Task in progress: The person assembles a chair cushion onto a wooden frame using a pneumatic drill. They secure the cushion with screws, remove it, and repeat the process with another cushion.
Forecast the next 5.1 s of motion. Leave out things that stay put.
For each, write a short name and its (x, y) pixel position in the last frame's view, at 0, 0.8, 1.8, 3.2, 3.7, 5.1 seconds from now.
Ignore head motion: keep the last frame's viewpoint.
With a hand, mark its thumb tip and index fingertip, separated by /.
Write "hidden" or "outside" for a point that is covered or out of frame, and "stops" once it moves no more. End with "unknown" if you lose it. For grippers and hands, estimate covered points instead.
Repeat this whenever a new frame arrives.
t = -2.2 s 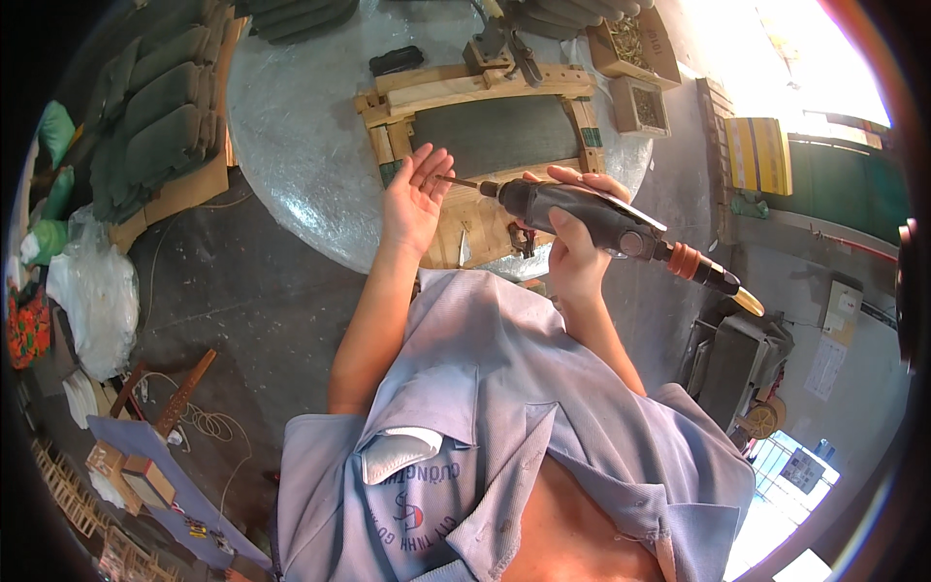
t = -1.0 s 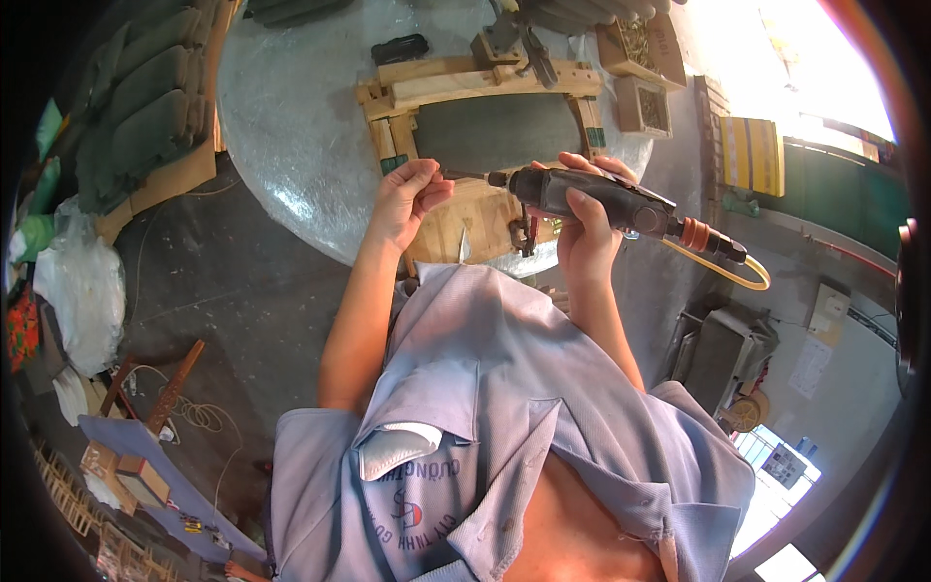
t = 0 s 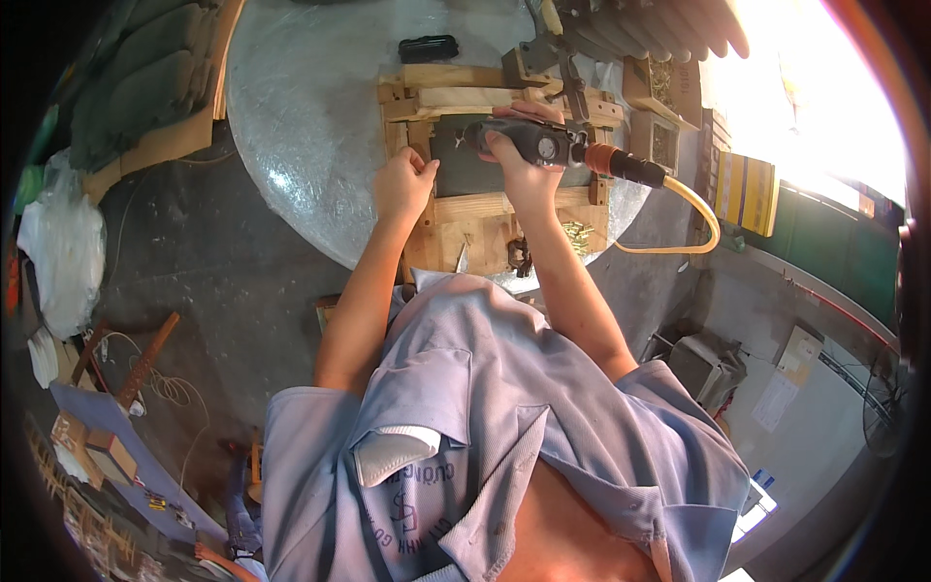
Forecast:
pneumatic drill: (541, 143) (531, 149) (612, 308) (613, 166) (621, 184) (621, 184)
grey-green chair cushion: (465, 166) (465, 166) (465, 166) (465, 166) (465, 166) (521, 141)
wooden template bar: (492, 99) (492, 99) (492, 99) (492, 99) (492, 99) (294, 96)
yellow-handled toggle clamp: (553, 49) (553, 49) (553, 49) (553, 49) (548, 29) (541, 51)
left hand: (437, 162)/(419, 171) (438, 166)/(419, 174) (464, 222)/(462, 226) (508, 102)/(490, 100) outside (335, 161)/(296, 170)
right hand: (491, 136)/(519, 106) (475, 143)/(503, 114) (605, 298)/(614, 283) (615, 180)/(604, 173) (608, 220)/(593, 213) (501, 201)/(503, 195)

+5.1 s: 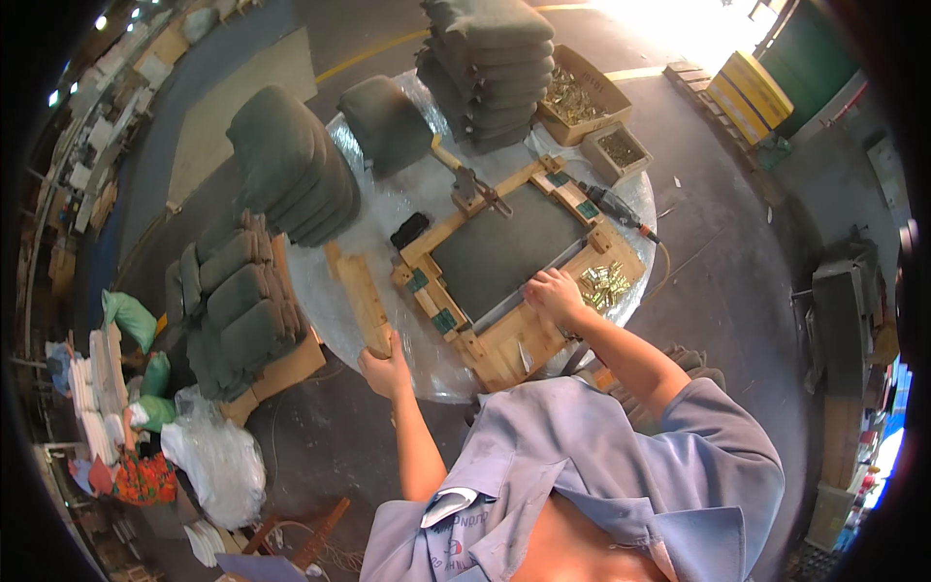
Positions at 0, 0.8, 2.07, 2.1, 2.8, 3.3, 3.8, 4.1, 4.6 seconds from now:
grey-green chair cushion: (506, 247) (511, 255) (471, 279) (475, 289) (384, 128) (381, 108) (394, 117) stops
grey-green chair cushion: (271, 143) (271, 143) (271, 143) (271, 143) (271, 143) (271, 143) (271, 143) (290, 127) (295, 68)
wooden template bar: (364, 303) (383, 319) stops
left hand: (398, 333)/(379, 350) (402, 345)/(386, 346) (438, 261)/(475, 240) (440, 257)/(477, 237) (351, 115)/(376, 103) (421, 324)/(427, 336) (276, 217)/(286, 221) (276, 164)/(285, 188) (243, 187)/(208, 180)
right hand: (531, 297)/(531, 292) (522, 252)/(530, 269) (525, 422)/(493, 410) (541, 413)/(510, 389) (496, 175)/(484, 171) (407, 114)/(409, 119) (424, 210)/(409, 201) (543, 325)/(534, 319) (612, 242)/(586, 228)

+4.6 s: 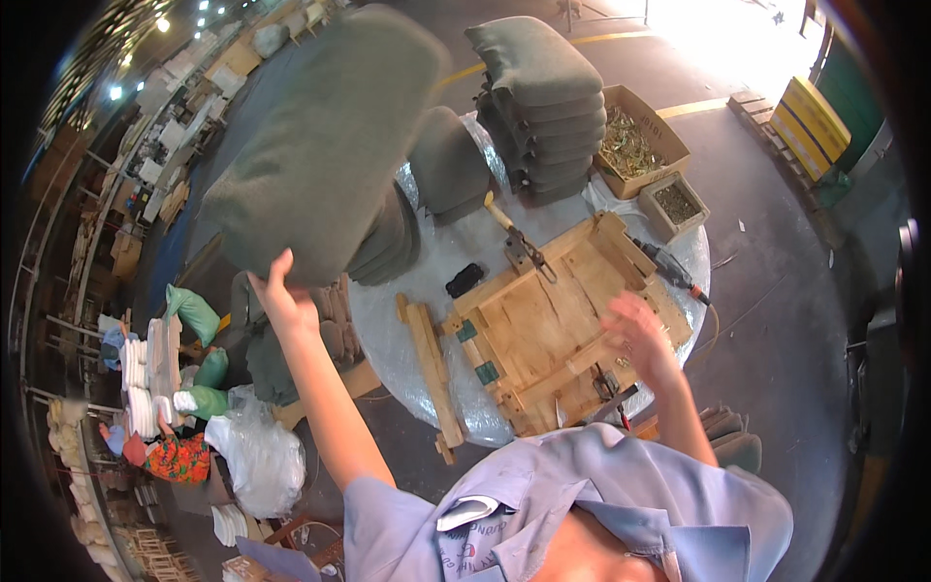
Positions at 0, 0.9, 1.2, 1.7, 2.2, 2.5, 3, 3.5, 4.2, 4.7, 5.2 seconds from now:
grey-green chair cushion: (327, 145) (607, 352) (600, 308) (559, 298) (568, 294) (556, 302) (548, 309) (556, 305) stops
hinged wooden jig flap: (627, 250) (627, 250) (627, 250) (627, 250) (618, 235) (615, 240) (609, 241) (612, 254) stops
left hand: (289, 254)/(259, 240) (526, 383)/(513, 376) (490, 354)/(466, 350) (476, 382)/(466, 383) (614, 306)/(589, 291) (599, 255)/(581, 239) (592, 268)/(578, 256) (481, 368)/(470, 378) (497, 305)/(478, 287) (494, 299)/(476, 284) (573, 368)/(572, 342)
right hand: (640, 317)/(619, 298) (698, 308)/(686, 305) (678, 284)/(666, 284) (621, 270)/(615, 268) (622, 251)/(633, 255) (619, 249)/(628, 260) (608, 258)/(617, 262) (564, 236)/(563, 228) (564, 239)/(565, 236) (624, 377)/(633, 364) (609, 405)/(626, 398)

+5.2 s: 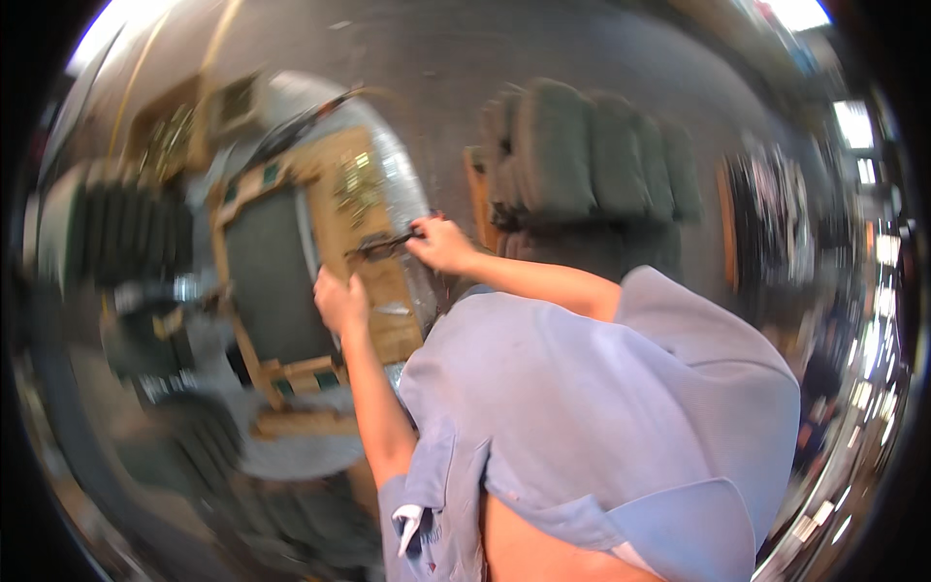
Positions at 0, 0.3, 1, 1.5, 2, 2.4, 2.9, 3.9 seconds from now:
red-handled toggle clamp: (387, 243) (385, 245) (392, 245) (395, 245) (394, 245) (395, 245) (351, 247) (351, 250)
left hand: (355, 273)/(326, 265) (339, 285)/(314, 280) (343, 289)/(315, 285) (351, 288)/(331, 283) (348, 272)/(336, 262) (347, 269)/(338, 263) (345, 269)/(335, 264) (271, 346)/(254, 359)
right hand: (412, 243)/(416, 220) (413, 250)/(416, 227) (427, 220)/(432, 215) (421, 215)/(422, 216) (429, 226)/(443, 235) (425, 227)/(435, 227) (348, 247)/(346, 242) (231, 240)/(215, 237)

